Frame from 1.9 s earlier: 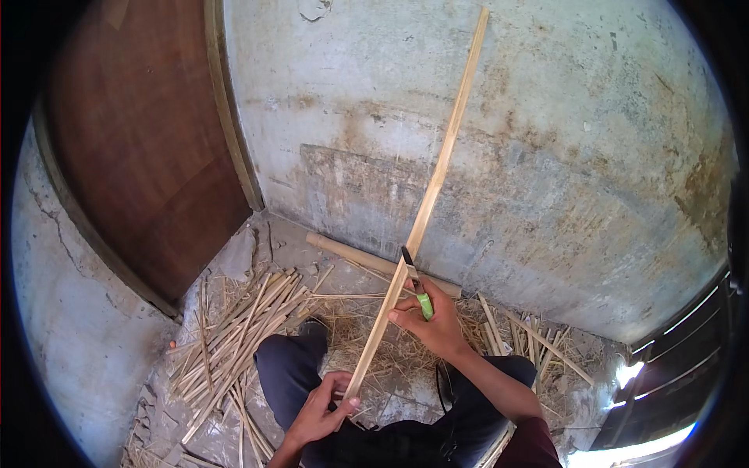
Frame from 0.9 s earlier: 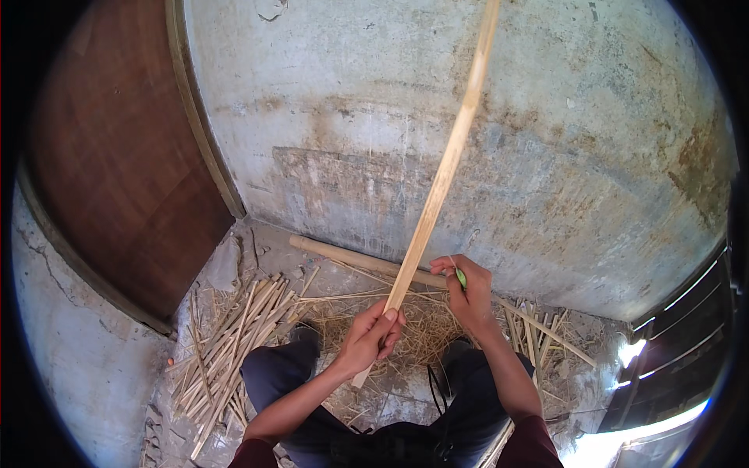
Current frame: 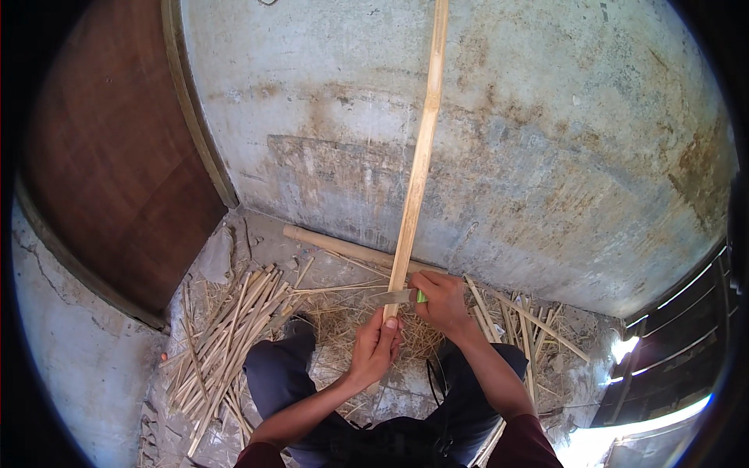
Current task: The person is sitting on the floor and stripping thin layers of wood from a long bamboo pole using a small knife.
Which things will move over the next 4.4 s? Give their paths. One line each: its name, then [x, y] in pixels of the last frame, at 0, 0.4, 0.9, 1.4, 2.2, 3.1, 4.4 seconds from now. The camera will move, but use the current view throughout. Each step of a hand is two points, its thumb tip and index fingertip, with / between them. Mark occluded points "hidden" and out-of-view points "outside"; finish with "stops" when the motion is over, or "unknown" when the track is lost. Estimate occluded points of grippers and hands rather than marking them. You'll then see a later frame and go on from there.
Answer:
long flat bamboo strip: [418, 181] [424, 182] [429, 185] [471, 199] [448, 186] [472, 177] [448, 178]
small green-handled knife: [406, 296] [404, 303] [413, 291] [460, 249] [443, 274] [404, 306] [459, 279]
left hand: [392, 318]/[400, 326] [391, 323]/[395, 327] [396, 329]/[399, 334] [404, 348]/[402, 348] [384, 324]/[394, 326] [390, 330]/[390, 320] [368, 362]/[371, 358]
right hand: [419, 296]/[415, 286] [405, 295]/[406, 287] [416, 275]/[421, 276] [448, 240]/[447, 243] [443, 269]/[434, 266] [418, 288]/[420, 284] [463, 270]/[458, 270]

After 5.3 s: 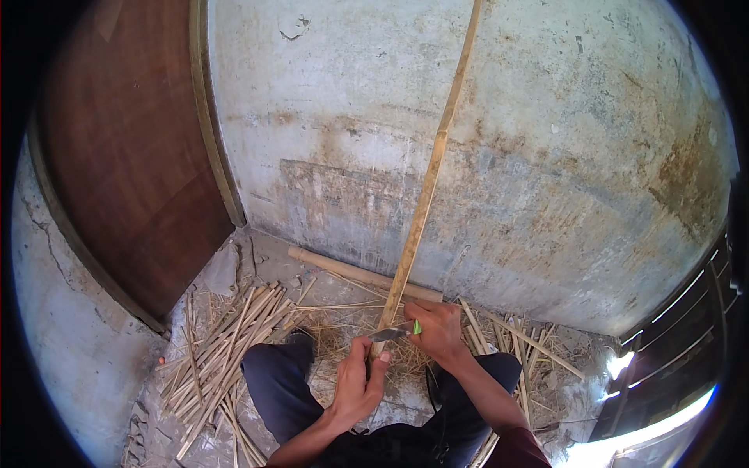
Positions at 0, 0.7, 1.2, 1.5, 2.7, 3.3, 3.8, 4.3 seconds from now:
long flat bamboo strip: [427, 191] [456, 199] [447, 195] [439, 193] [464, 206] [466, 232] [451, 236] [417, 242]
small green-handled knife: [400, 331] [403, 335] [415, 299] [424, 269] [426, 292] [519, 224] [480, 246] [410, 280]
left hand: [385, 356]/[376, 345] [388, 358]/[381, 346] [383, 359]/[379, 337] [373, 357]/[371, 341] [372, 376]/[369, 358] [367, 389]/[367, 381] [354, 383]/[360, 388] [375, 334]/[368, 313]
right hand: [408, 321]/[412, 318] [411, 321]/[414, 320] [427, 290]/[430, 292] [429, 269]/[434, 266] [432, 279]/[437, 277] [499, 236]/[492, 243] [447, 251]/[439, 252] [384, 294]/[384, 294]

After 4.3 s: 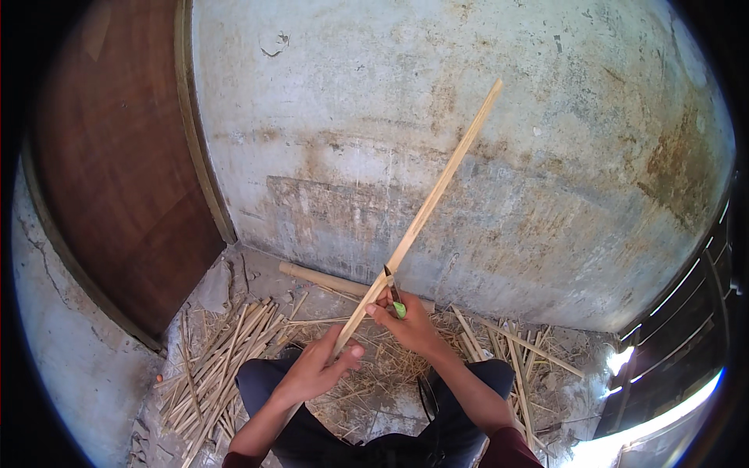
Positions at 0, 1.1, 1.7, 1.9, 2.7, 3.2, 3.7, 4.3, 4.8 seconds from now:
long flat bamboo strip: [399, 255] [415, 271] [404, 282] [400, 294] [401, 303] [404, 321] [382, 319] [392, 322] [378, 316]
small green-handled knife: [394, 292] [403, 304] [396, 311] [421, 290] [424, 284] [459, 259] [442, 265] [443, 266] [431, 288]
left hand: [360, 348]/[354, 328] [369, 357]/[360, 363] [364, 369]/[352, 372] [361, 375]/[350, 378] [354, 389]/[344, 389] [347, 410]/[336, 410] [343, 398]/[342, 404] [360, 383]/[361, 381] [371, 330]/[372, 344]
right hand: [368, 308]/[369, 308] [413, 304]/[410, 302] [405, 307]/[407, 307] [421, 292]/[420, 291] [427, 285]/[427, 284] [459, 266]/[457, 261] [428, 278]/[416, 274] [415, 274]/[419, 278] [419, 292]/[431, 279]

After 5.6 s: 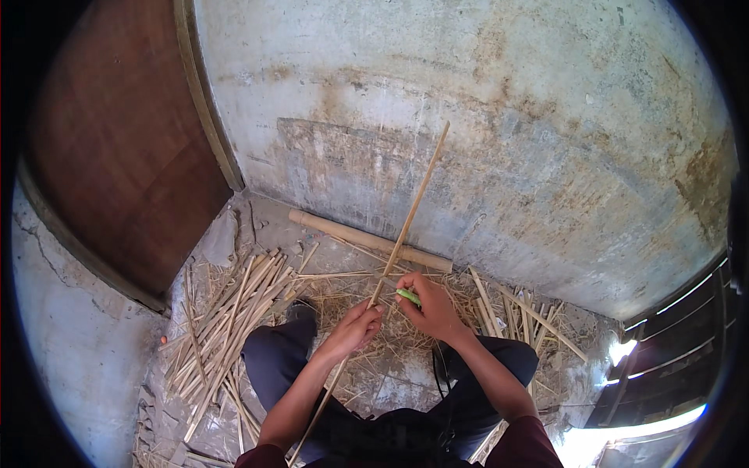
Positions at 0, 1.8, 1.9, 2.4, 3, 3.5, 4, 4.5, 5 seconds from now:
long flat bamboo strip: [378, 289] [382, 279] [383, 279] [387, 284] [391, 281] [390, 278] [411, 288] [388, 286] [385, 292]
small green-handled knife: [400, 291] [387, 302] [389, 303] [387, 304] [394, 295] [393, 292] [439, 256] [379, 309] [375, 313]
left hand: [380, 309]/[378, 319] [366, 309]/[378, 310] [368, 310]/[379, 310] [372, 321]/[380, 323] [374, 323]/[379, 326] [374, 323]/[373, 331] [384, 336]/[381, 344] [383, 334]/[374, 335] [377, 326]/[376, 331]
right hand: [400, 299]/[403, 285] [396, 313]/[396, 303] [398, 314]/[397, 304] [404, 311]/[398, 300] [409, 302]/[403, 292] [404, 302]/[401, 294] [442, 264]/[437, 258] [395, 317]/[386, 306] [388, 319]/[386, 314]

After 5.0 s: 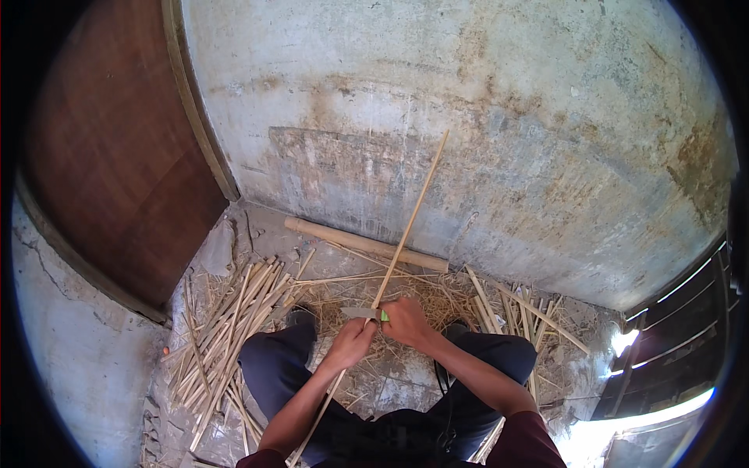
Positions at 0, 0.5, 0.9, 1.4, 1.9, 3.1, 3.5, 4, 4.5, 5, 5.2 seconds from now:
long flat bamboo strip: [380, 292] [377, 292] [400, 295] [386, 289] [386, 286] [398, 301] [390, 305] [347, 311] [363, 287] [399, 280] [399, 282]
small green-handled knife: [372, 314] [372, 310] [436, 250] [384, 303] [384, 302] [458, 231] [464, 211] [479, 222] [493, 232] [401, 297] [393, 308]
left hand: [374, 326]/[374, 331] [371, 321]/[367, 321] [381, 334]/[378, 333] [376, 322]/[373, 320] [377, 318]/[368, 322] [366, 363]/[353, 362] [356, 372]/[343, 371] [329, 373]/[321, 377] [348, 341]/[343, 348] [384, 334]/[374, 334] [387, 330]/[379, 322]
right hand: [385, 319]/[382, 315] [384, 315]/[379, 306] [439, 259]/[440, 254] [398, 307]/[389, 298] [395, 308]/[387, 297] [461, 243]/[458, 232] [469, 224]/[466, 219] [513, 240]/[515, 244] [491, 243]/[489, 246] [413, 300]/[405, 290] [407, 309]/[399, 297]

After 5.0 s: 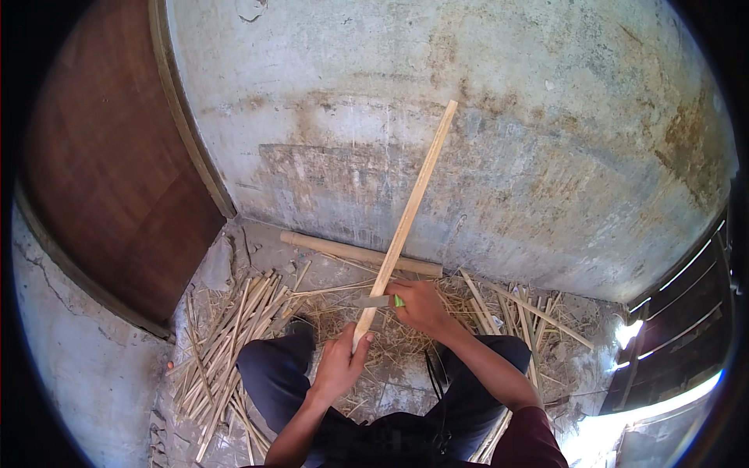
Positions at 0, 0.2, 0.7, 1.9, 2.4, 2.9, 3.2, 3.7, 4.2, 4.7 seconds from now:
long flat bamboo strip: [380, 284] [380, 286] [378, 288] [378, 295] [384, 294] [396, 317] [392, 325] [391, 330] [354, 327] [365, 307]
small green-handled knife: [385, 301] [379, 311] [375, 314] [398, 277] [425, 246] [467, 219] [469, 224] [502, 237] [465, 236] [401, 253]
left hand: [368, 337]/[360, 338] [371, 333]/[364, 326] [374, 335]/[373, 332] [364, 352]/[356, 347] [357, 372]/[349, 361] [354, 400]/[347, 388] [351, 405]/[343, 396] [343, 409]/[335, 403] [337, 376]/[328, 387] [352, 346]/[349, 349]
right hand: [397, 303]/[389, 294] [392, 312]/[383, 301] [389, 316]/[382, 304] [410, 278]/[408, 276] [434, 253]/[430, 250] [469, 232]/[467, 227] [476, 235]/[476, 232] [500, 250]/[503, 250] [464, 246]/[458, 244] [397, 262]/[390, 263]

